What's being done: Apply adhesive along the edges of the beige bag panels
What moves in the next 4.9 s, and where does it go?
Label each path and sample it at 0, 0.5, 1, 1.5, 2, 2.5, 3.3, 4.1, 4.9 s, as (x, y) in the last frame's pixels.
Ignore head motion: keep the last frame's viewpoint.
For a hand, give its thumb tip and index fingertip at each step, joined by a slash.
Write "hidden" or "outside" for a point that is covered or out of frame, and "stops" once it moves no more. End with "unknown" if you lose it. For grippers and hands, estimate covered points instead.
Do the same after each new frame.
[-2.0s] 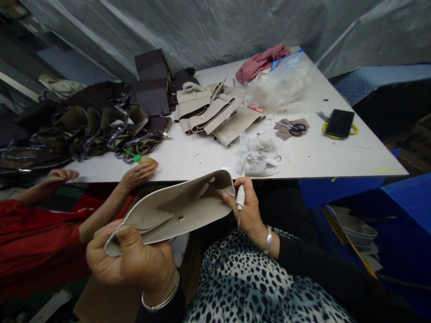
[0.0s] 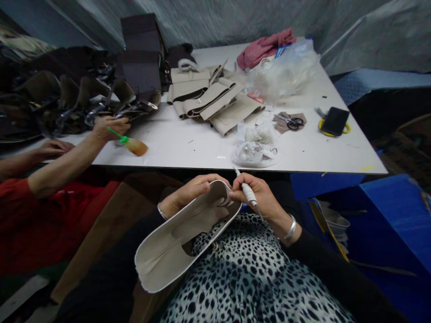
beige bag panel: (187, 238) (198, 234) (196, 235) (181, 206) (204, 193) (202, 197) (207, 204) (213, 205) (212, 204)
white adhesive applicator tool: (249, 193) (237, 191) (234, 182) (269, 168) (289, 156) (281, 158) (290, 156) (279, 151) (283, 149)
left hand: (214, 188)/(226, 187) (222, 196)/(222, 189) (225, 188)/(229, 183) (202, 157)/(200, 162) (246, 161)/(240, 168) (239, 160)/(234, 167) (243, 164)/(239, 168) (251, 169)/(248, 173) (251, 168)/(247, 172)
right hand: (226, 196)/(234, 193) (224, 188)/(229, 186) (222, 176)/(226, 180) (252, 161)/(244, 155) (269, 151)/(269, 153) (265, 152)/(264, 155) (269, 150)/(268, 154) (261, 152)/(260, 161) (267, 147)/(264, 157)

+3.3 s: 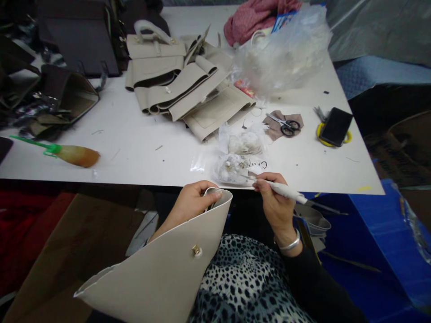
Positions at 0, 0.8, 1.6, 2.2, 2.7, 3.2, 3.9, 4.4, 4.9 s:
beige bag panel: (168, 267) (176, 270) (175, 270) (193, 254) (195, 260) (197, 262) (200, 263) (205, 268) (230, 290)
white adhesive applicator tool: (286, 191) (272, 181) (277, 182) (272, 184) (275, 182) (261, 182) (262, 211) (293, 240) (278, 254)
left hand: (224, 195)/(219, 196) (234, 203)/(231, 205) (234, 201)/(229, 203) (203, 189)/(199, 189) (219, 198)/(213, 196) (223, 201)/(219, 200) (226, 198)/(220, 197) (238, 207)/(231, 204) (257, 229)/(252, 232)
right hand: (258, 179)/(257, 181) (248, 182)/(247, 190) (256, 178)/(251, 187) (254, 175)/(250, 179) (252, 179)/(247, 185) (236, 186)/(236, 193) (235, 207)/(233, 205) (268, 218)/(260, 204) (253, 241)/(264, 232)

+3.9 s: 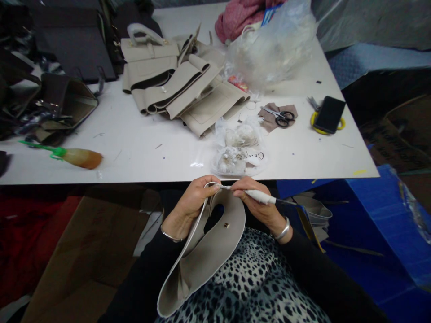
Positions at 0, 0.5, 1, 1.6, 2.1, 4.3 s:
beige bag panel: (203, 247) (208, 251) (232, 267) (245, 290) outside hidden
white adhesive applicator tool: (259, 196) (287, 218) (275, 233) (272, 264) (263, 276) hidden
left hand: (224, 187)/(219, 187) (236, 194)/(229, 192) (254, 212)/(250, 215) (240, 237)/(240, 244) (220, 237)/(214, 219) (177, 202)/(184, 202)
right hand: (233, 193)/(231, 192) (264, 200)/(256, 188) (250, 222)/(261, 214) (231, 266)/(251, 242) (219, 281)/(238, 251) unknown

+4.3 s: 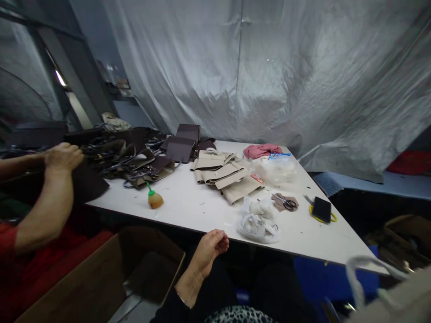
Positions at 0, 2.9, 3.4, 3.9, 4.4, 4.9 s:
beige bag panel: (225, 174) (202, 288) (191, 306) outside outside (214, 317)
white adhesive applicator tool: hidden (253, 252) (251, 266) (248, 283) (247, 274) (250, 265)

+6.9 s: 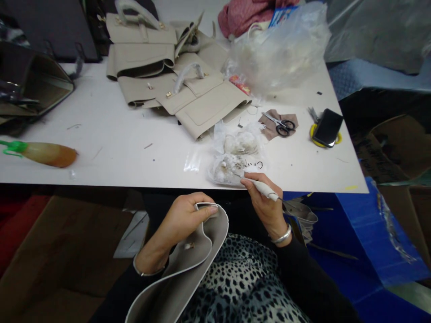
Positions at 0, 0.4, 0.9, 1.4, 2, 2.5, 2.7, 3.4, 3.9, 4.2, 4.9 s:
beige bag panel: (185, 269) (187, 273) (186, 277) (196, 270) (172, 269) (161, 281) (163, 283) (168, 289) (167, 294) (170, 310) outside
white adhesive applicator tool: (265, 189) (269, 195) (259, 198) (258, 199) (269, 187) (266, 193) (274, 189) (244, 190) (250, 242) (279, 248) (280, 253)
left hand: (216, 208)/(215, 211) (220, 211)/(219, 213) (220, 212)/(219, 214) (224, 221)/(222, 224) (199, 202)/(195, 205) (195, 207)/(191, 208) (198, 209)/(194, 211) (207, 216)/(203, 215) (211, 216)/(205, 216) (218, 223)/(211, 221) outside
right hand: (245, 181)/(244, 181) (245, 194)/(240, 199) (235, 199)/(233, 204) (233, 204)/(233, 212) (250, 179)/(247, 180) (246, 183)/(244, 182) (245, 184)/(242, 188) (220, 198)/(219, 203) (217, 235)/(214, 234) (238, 240)/(233, 240) (248, 238)/(250, 229)

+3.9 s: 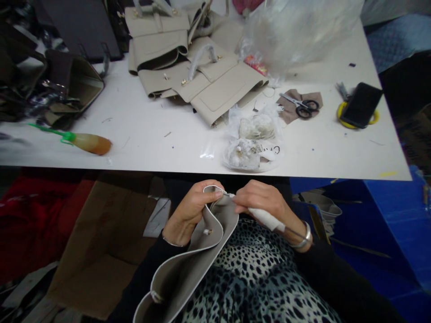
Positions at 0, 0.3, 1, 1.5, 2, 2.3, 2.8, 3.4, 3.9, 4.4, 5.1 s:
beige bag panel: (191, 256) (193, 269) outside outside (118, 282) (109, 302) (151, 245) (164, 240) outside (164, 320) (199, 237)
white adhesive applicator tool: (266, 218) (296, 223) (297, 228) (228, 236) (217, 210) (216, 217) (213, 247) (222, 240) (245, 252) (236, 229) (295, 184)
left hand: (227, 194)/(221, 195) (233, 201)/(227, 200) (61, 250)/(65, 245) unknown
right hand: (233, 211)/(230, 210) (254, 215)/(249, 215) (265, 211)/(266, 205) (198, 247)/(212, 227) (189, 217)/(215, 201) (193, 222)/(211, 208) (192, 247)/(203, 238) (196, 239)/(209, 230) (200, 258)/(218, 239) (213, 222)/(223, 218) (275, 169)/(268, 159)

